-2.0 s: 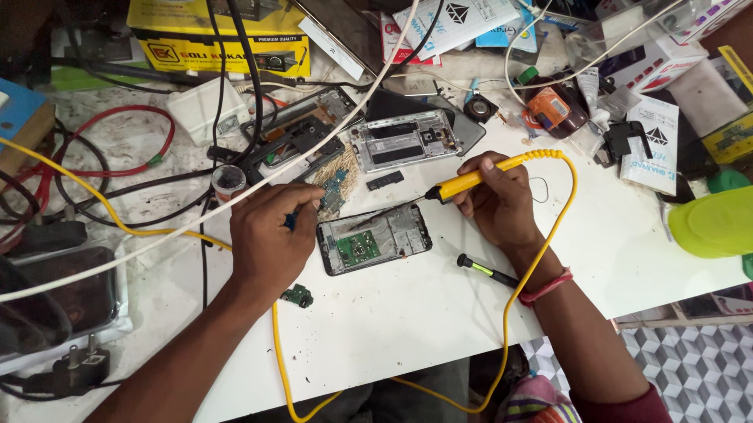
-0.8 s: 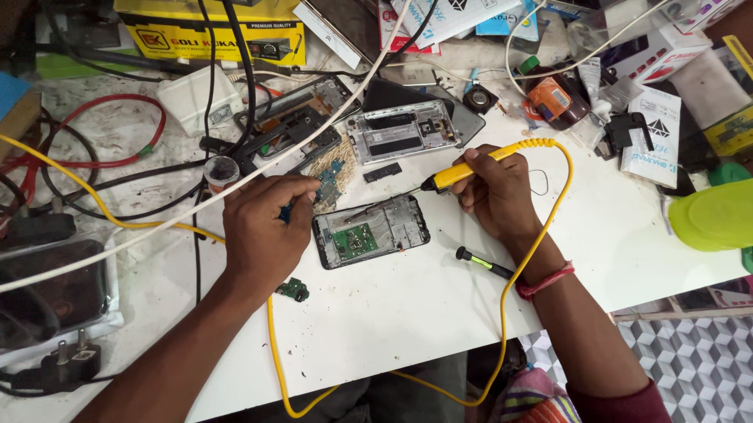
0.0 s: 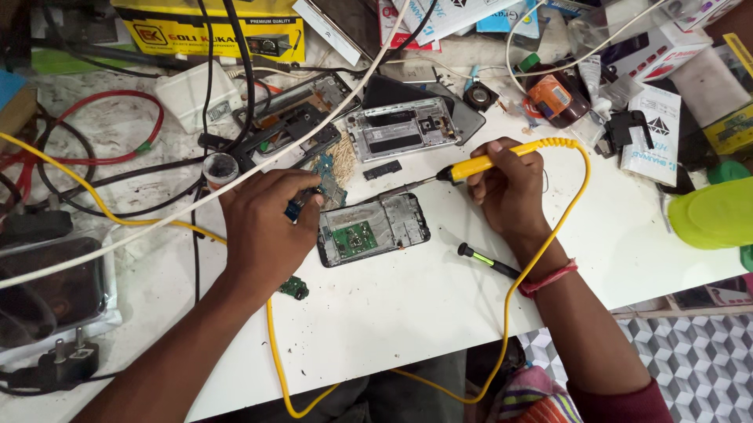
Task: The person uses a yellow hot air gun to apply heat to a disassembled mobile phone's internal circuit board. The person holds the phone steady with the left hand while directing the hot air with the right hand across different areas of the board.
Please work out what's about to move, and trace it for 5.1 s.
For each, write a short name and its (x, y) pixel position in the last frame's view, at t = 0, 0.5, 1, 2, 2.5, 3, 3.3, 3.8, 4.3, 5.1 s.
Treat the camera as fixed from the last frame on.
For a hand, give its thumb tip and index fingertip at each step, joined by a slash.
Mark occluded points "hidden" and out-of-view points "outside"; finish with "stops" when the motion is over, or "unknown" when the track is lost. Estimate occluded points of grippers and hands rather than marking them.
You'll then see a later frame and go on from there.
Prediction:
yellow soldering iron: (472, 167) (479, 168) (488, 164) (493, 163) (484, 175) (495, 189) (493, 192) (503, 191) (509, 185) (498, 182)
dark blue circuit board: (295, 207) (242, 222) stops
left hand: (315, 202)/(315, 183) (363, 267)/(345, 206) (361, 267)/(345, 209) (373, 264)/(345, 163) (351, 255)/(360, 191) (360, 270)/(365, 189) (358, 269)/(364, 188) stops
right hand: (495, 147)/(479, 157) (492, 144)/(484, 159) (503, 143)/(496, 157) (510, 140)/(505, 154) (507, 161)/(494, 161) (516, 179)/(507, 176) (521, 186)/(517, 183) (530, 189)/(532, 187) (530, 182)/(529, 180) (517, 158)/(509, 168)

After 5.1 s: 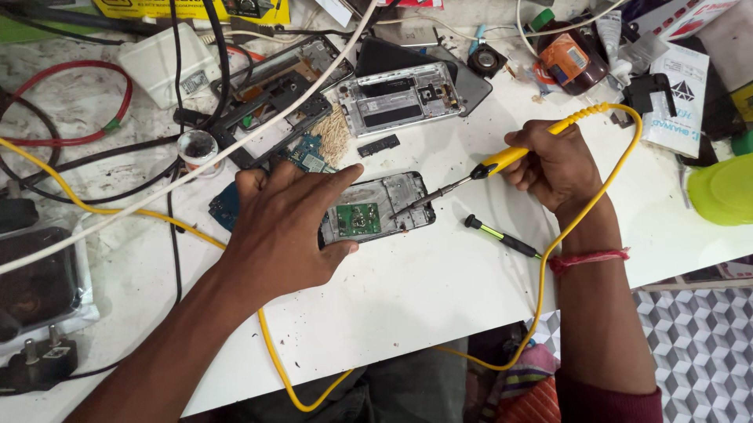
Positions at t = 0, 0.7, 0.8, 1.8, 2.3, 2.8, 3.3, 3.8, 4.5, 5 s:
yellow soldering iron: (502, 160) (512, 157) (515, 155) (510, 158) (518, 176) (518, 171) (517, 168) (516, 169) (507, 155) (506, 152)
right hand: (524, 134)/(514, 144) (527, 135)/(526, 146) (530, 133)/(527, 143) (526, 136)/(536, 145) (532, 163)/(550, 165) (532, 147)/(555, 166) (538, 143)/(541, 161) (538, 145)/(554, 170) (533, 134)/(532, 138) (530, 134)/(528, 136)

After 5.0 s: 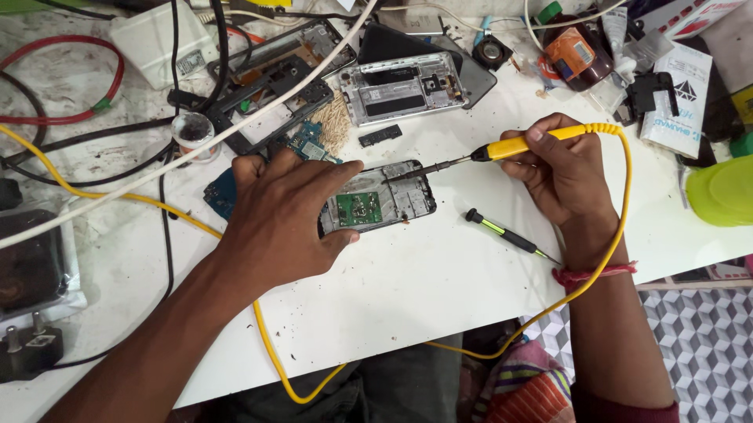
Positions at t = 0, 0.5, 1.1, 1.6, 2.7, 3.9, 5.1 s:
yellow soldering iron: (509, 147) (511, 145) (496, 149) (504, 149) (518, 152) (519, 151) (511, 168)
left hand: (353, 242)/(357, 169) (354, 241)/(358, 169) (353, 241)/(358, 167) (354, 240)/(360, 167) (350, 242)/(355, 168) (354, 246)/(347, 209) (348, 236)/(348, 205)
right hand: (535, 130)/(533, 131) (539, 126)/(539, 126) (518, 126)/(517, 142) (525, 126)/(526, 136) (544, 135)/(548, 137) (535, 149)/(537, 136) (538, 146)/(527, 145)

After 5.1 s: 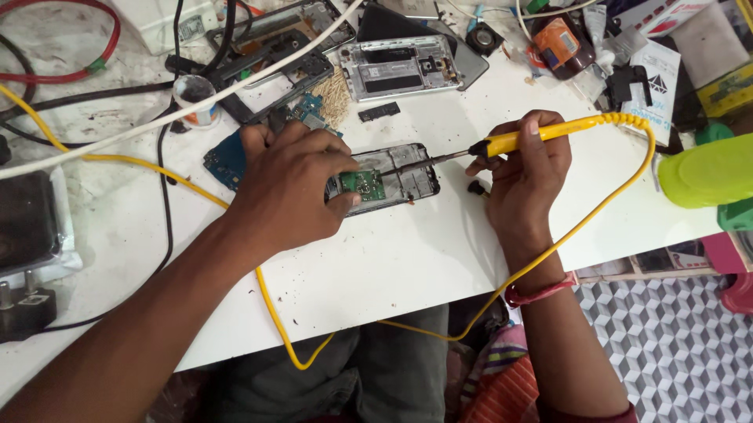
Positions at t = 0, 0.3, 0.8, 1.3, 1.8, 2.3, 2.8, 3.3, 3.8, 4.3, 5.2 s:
yellow soldering iron: (508, 142) (503, 129) (484, 99) (490, 120) (487, 121) (485, 124) (491, 132) (489, 127) (496, 133) (499, 127) (498, 124)
small square green circuit board: (362, 186) (363, 182) (364, 183) (360, 178) (358, 172) (355, 168) (361, 165) (360, 161) stops
left hand: (353, 204)/(353, 174) (354, 202)/(354, 174) (356, 204)/(355, 178) (354, 197)/(352, 169) (356, 196)/(350, 161) (350, 188)/(348, 162) (355, 185)/(351, 159) (356, 182)/(352, 156) (348, 179)/(354, 141) (353, 177)/(355, 139) (353, 176)/(355, 138)
right hand: (535, 120)/(524, 121) (526, 104)/(519, 105) (501, 73)/(494, 78) (511, 98)/(506, 97) (508, 96)/(506, 100) (505, 105)/(506, 106) (510, 114)/(515, 112) (510, 113)/(512, 113) (530, 120)/(521, 121) (550, 99)/(516, 116) (552, 94)/(514, 116)

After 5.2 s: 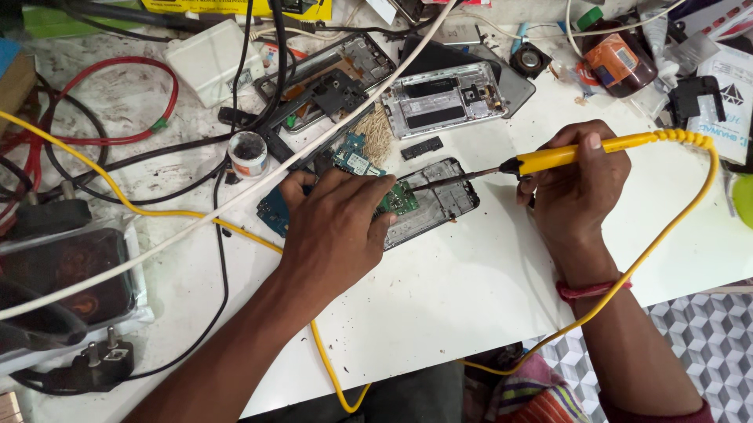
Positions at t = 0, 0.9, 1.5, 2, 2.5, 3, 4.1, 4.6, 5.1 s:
right hand: (599, 134)/(557, 151) (574, 115)/(552, 140) (583, 114)/(558, 138) (576, 116)/(553, 142) (574, 114)/(550, 136) (552, 138)/(537, 139) (584, 157)/(557, 159) (578, 156)/(549, 161) (580, 156)/(549, 160)

